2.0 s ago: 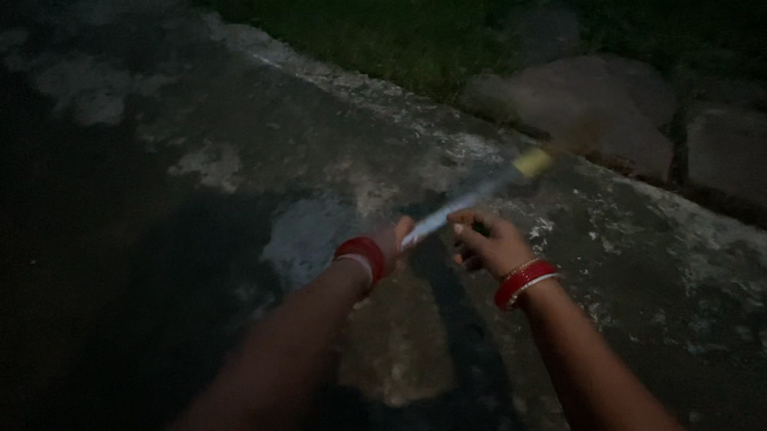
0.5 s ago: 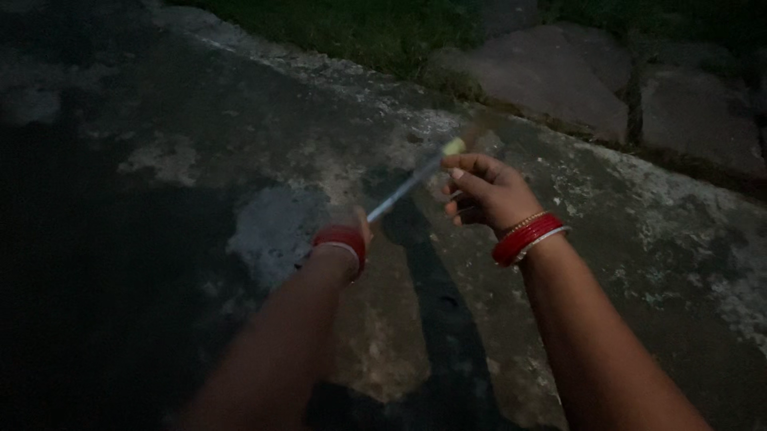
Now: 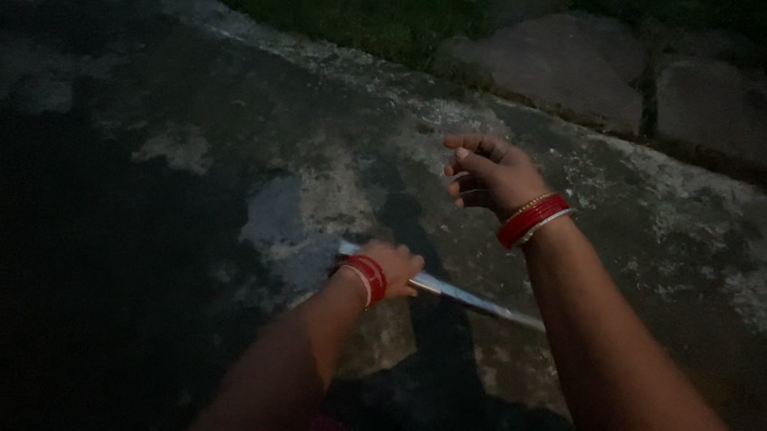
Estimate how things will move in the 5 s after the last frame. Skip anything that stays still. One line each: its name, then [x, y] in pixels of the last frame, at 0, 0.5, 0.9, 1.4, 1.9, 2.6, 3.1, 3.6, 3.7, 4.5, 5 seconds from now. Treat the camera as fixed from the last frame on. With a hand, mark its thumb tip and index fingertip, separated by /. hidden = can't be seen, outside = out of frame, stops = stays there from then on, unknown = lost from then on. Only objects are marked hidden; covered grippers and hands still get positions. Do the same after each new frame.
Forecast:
broom with silver handle and yellow collar: [509, 315] [437, 179] [512, 318] [412, 173] [329, 168] [363, 206] [412, 148] [389, 175] [376, 148] [642, 296] [575, 146]
left hand: [412, 291]/[404, 269] [391, 237]/[372, 232] [422, 303]/[408, 290] [350, 231]/[335, 228] [277, 229]/[264, 237] [266, 250]/[250, 246] [324, 220]/[315, 197] [334, 232]/[319, 227] [338, 217]/[324, 215] [418, 254]/[408, 230] [381, 246]/[384, 242]
right hand: [461, 150]/[452, 144] [468, 146]/[456, 142] [441, 163]/[431, 155] [434, 152]/[424, 148] [393, 158]/[384, 152] [394, 163]/[387, 159] [406, 157]/[397, 154] [432, 174]/[423, 174] [431, 179]/[425, 180] [537, 246]/[530, 247] [507, 213]/[519, 211]

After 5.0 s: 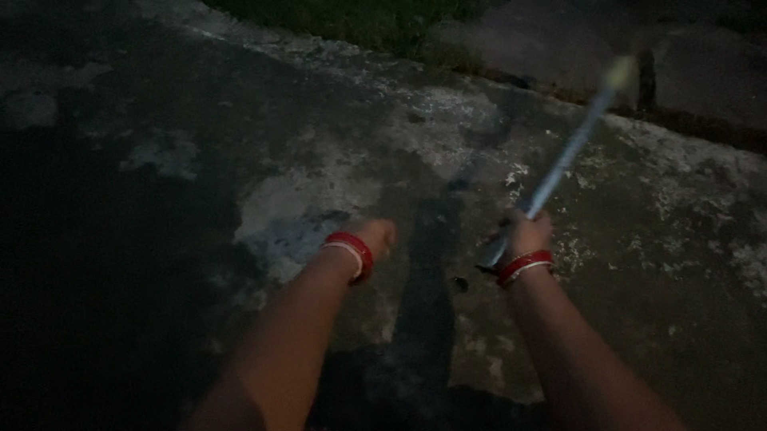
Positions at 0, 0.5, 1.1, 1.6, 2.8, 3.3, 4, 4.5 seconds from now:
broom with silver handle and yellow collar: [579, 138] [558, 183] [564, 160] [609, 186] [655, 225] [512, 106] [434, 134] [349, 125]
left hand: [384, 251]/[387, 246] [366, 240]/[373, 240] [379, 225]/[382, 223] [383, 223]/[381, 226] [380, 228]/[385, 233] [373, 224]/[378, 225] [340, 220]/[343, 226] [313, 198]/[316, 197]
right hand: [512, 210]/[523, 207] [506, 216]/[493, 220] [489, 207]/[492, 212] [525, 216]/[522, 219] [568, 231]/[559, 230] [463, 191]/[485, 187] [399, 210]/[411, 210] [363, 226]/[389, 206]

